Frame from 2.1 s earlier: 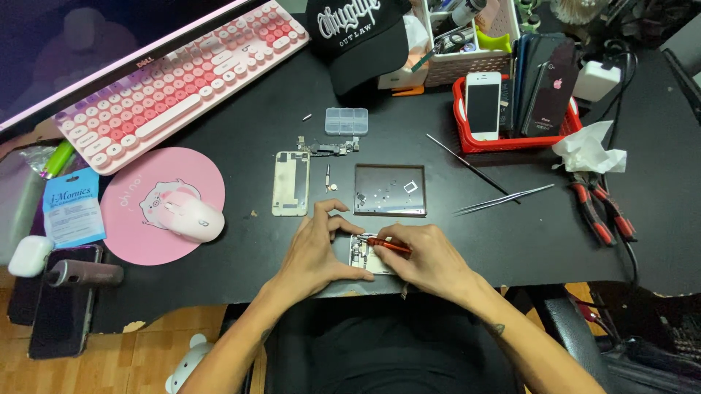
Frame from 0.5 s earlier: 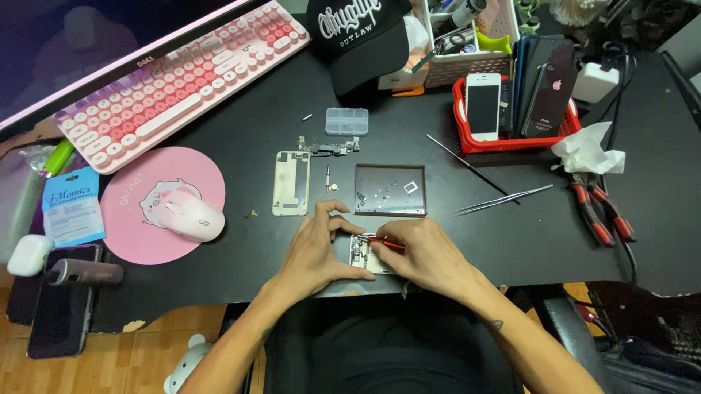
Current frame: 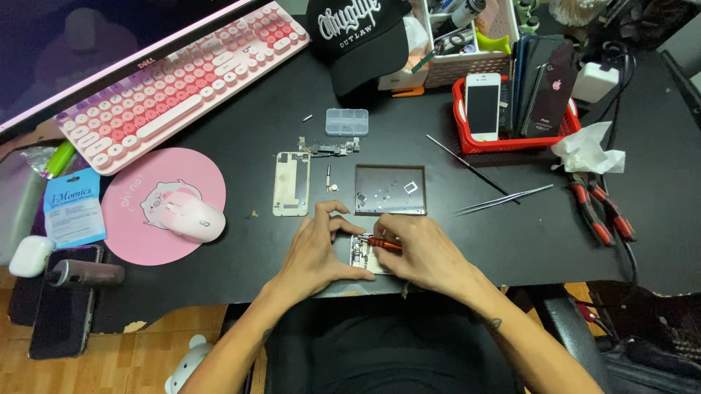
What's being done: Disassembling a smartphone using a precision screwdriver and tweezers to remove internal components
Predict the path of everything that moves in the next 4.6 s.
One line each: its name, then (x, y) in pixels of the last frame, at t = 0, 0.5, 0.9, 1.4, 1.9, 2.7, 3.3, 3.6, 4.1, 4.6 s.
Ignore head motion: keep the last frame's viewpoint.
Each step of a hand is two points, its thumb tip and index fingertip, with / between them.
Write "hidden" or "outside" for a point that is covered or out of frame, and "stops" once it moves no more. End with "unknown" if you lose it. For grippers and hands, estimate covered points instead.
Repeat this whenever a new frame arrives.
opened white smartphone chassis: (386, 256) (386, 257) (385, 256) (385, 264) (386, 265) (394, 252) (415, 229) (428, 220) (419, 235) (383, 267)
red precision screwdriver: (390, 245) (392, 247) (398, 252) (427, 259) (427, 256) (435, 253) (464, 237) (477, 230) (470, 254) (422, 280)
left hand: (372, 280)/(346, 217) (372, 281)/(345, 218) (369, 280)/(346, 213) (366, 285)/(350, 210) (364, 283)/(352, 205) (368, 245)/(349, 205) (336, 218)/(338, 198) (335, 221)/(335, 201) (354, 233)/(350, 220) (368, 278)/(361, 224)
right hand: (376, 251)/(375, 238) (378, 249)/(373, 243) (384, 253)/(376, 246) (402, 275)/(409, 251) (406, 266)/(410, 250) (416, 264)/(411, 244) (436, 250)/(433, 225) (446, 238)/(442, 219) (440, 254)/(440, 240) (422, 277)/(415, 269)

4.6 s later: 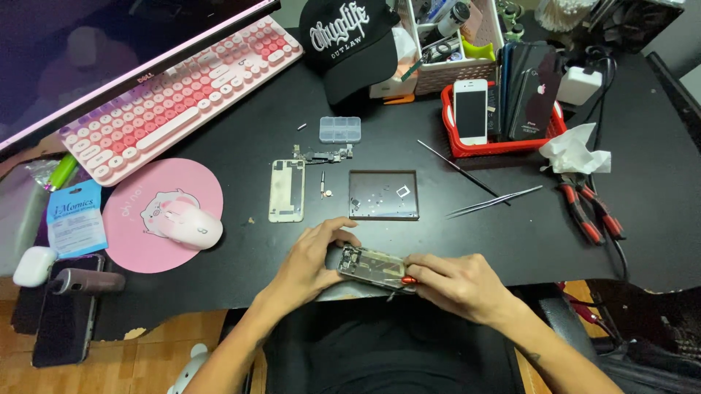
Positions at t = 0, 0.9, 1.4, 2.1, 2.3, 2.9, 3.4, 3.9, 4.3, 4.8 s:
opened white smartphone chassis: (377, 269) (374, 257) stops
red precision screwdriver: (416, 281) (404, 231) (395, 226) (407, 246) (410, 252) (425, 239) (425, 255) (421, 258) stops
left hand: (364, 280)/(356, 227) (358, 290)/(346, 223) (353, 240)/(339, 231) (389, 229)/(394, 232) (390, 235)/(392, 236) (374, 239)/(379, 241) (372, 248)/(377, 251) (375, 254)/(374, 230) stops
right hand: (416, 279)/(410, 271) (397, 235)/(389, 223) (394, 233)/(383, 224) (398, 237)/(391, 239) (398, 243)/(392, 245) (420, 236)/(406, 239) (413, 261)/(409, 255) (409, 266)/(404, 259) stops

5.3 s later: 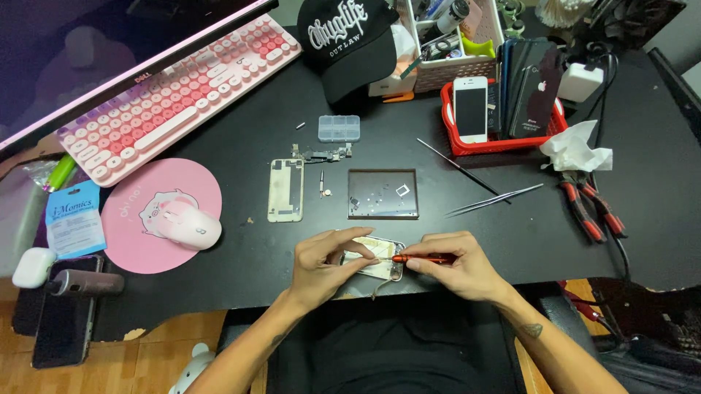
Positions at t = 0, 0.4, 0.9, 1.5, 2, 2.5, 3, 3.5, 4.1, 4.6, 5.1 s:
red precision screwdriver: (418, 259) (417, 259) (417, 258) (416, 258) (417, 258) (416, 258) (416, 258) (418, 255) (405, 263) stops
left hand: (375, 256)/(372, 234) (376, 255)/(372, 231) (374, 255)/(371, 231) (375, 256)/(371, 228) (374, 256)/(371, 228) (374, 256)/(371, 228) (375, 256)/(372, 228) (372, 253)/(367, 225) (354, 231)/(351, 218) stops
right hand: (406, 263)/(399, 258) (405, 262)/(398, 256) (403, 263)/(396, 256) (403, 263)/(396, 255) (403, 264)/(396, 255) (402, 262)/(396, 255) (402, 263)/(396, 256) (404, 260)/(397, 253) (390, 266)/(387, 261) stops

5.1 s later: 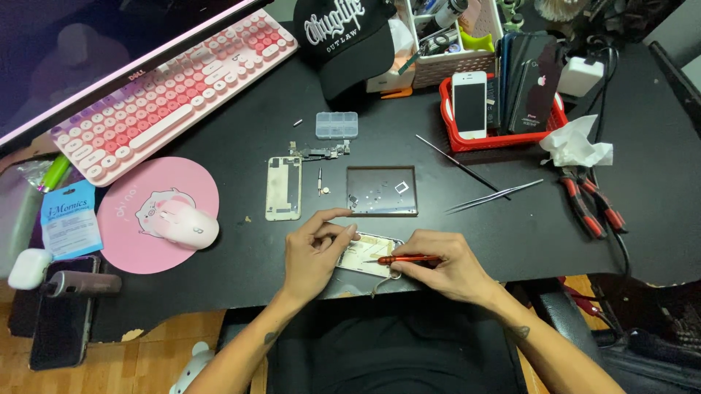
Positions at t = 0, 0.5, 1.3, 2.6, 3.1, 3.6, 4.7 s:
left hand: (352, 228)/(352, 217) (352, 230)/(352, 217) (352, 229)/(353, 217) (365, 251)/(360, 221) (369, 253)/(366, 227) stops

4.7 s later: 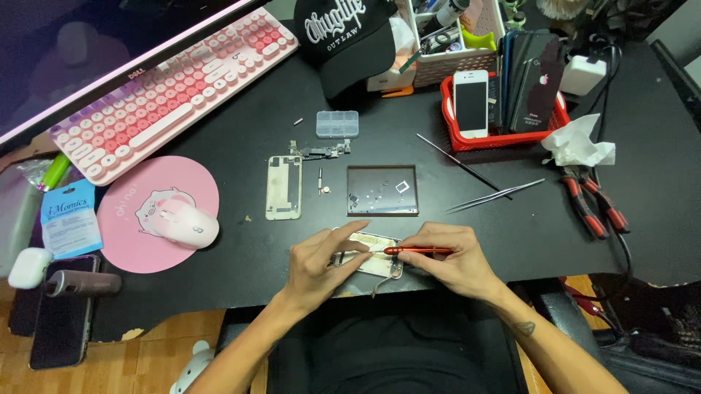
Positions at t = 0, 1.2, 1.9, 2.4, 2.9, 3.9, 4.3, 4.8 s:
opened white smartphone chassis: (366, 254) (366, 254) (355, 241) (392, 327) (387, 361) (425, 358) stops
red precision screwdriver: (412, 251) (422, 245) (448, 226) (460, 234) (489, 346) (435, 374) (433, 368) (431, 360)
left hand: (366, 251)/(369, 224) (357, 284)/(337, 212) (347, 252)/(293, 201) (327, 309)/(387, 260) (325, 362)/(409, 316) outside/(385, 331) outside/(385, 337) outside/(387, 335)
right hand: (399, 255)/(395, 249) (408, 248)/(407, 242) (438, 226)/(433, 220) (466, 237)/(452, 229) (481, 352)/(471, 328) (447, 377)/(435, 366) (440, 374)/(429, 359) (433, 360)/(429, 352)

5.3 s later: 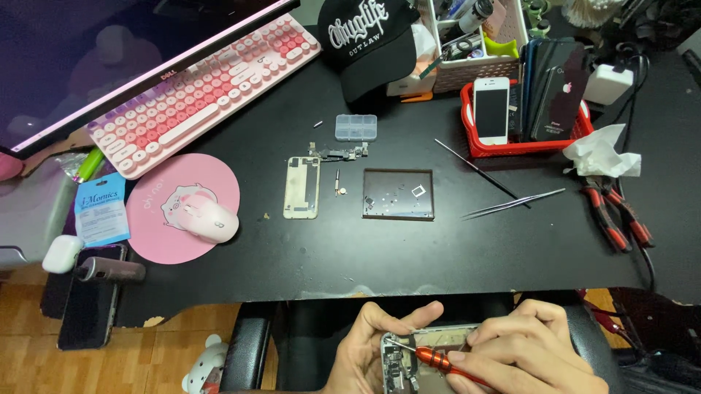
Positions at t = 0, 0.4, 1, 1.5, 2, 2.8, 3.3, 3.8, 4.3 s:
opened white smartphone chassis: (441, 361) (442, 361) (448, 362) (454, 361) (452, 361) (453, 357) (454, 354) (453, 356) (455, 361)
red precision screwdriver: (446, 364) (445, 364) (448, 367) (454, 365) (448, 370) outside outside (453, 393) outside
left hand: outside/(403, 337) outside/(404, 338) outside/(406, 341) outside/(415, 345) outside/(411, 346) outside/(405, 353) outside/(411, 356) outside/(412, 355) outside/(412, 362)
right hand: (442, 359)/(439, 356) (441, 358)/(438, 356) (446, 355)/(447, 348) (436, 359)/(449, 347) (430, 364)/(427, 353) outside/(435, 386) outside/(434, 382) outside/(436, 387) outside/(443, 384)

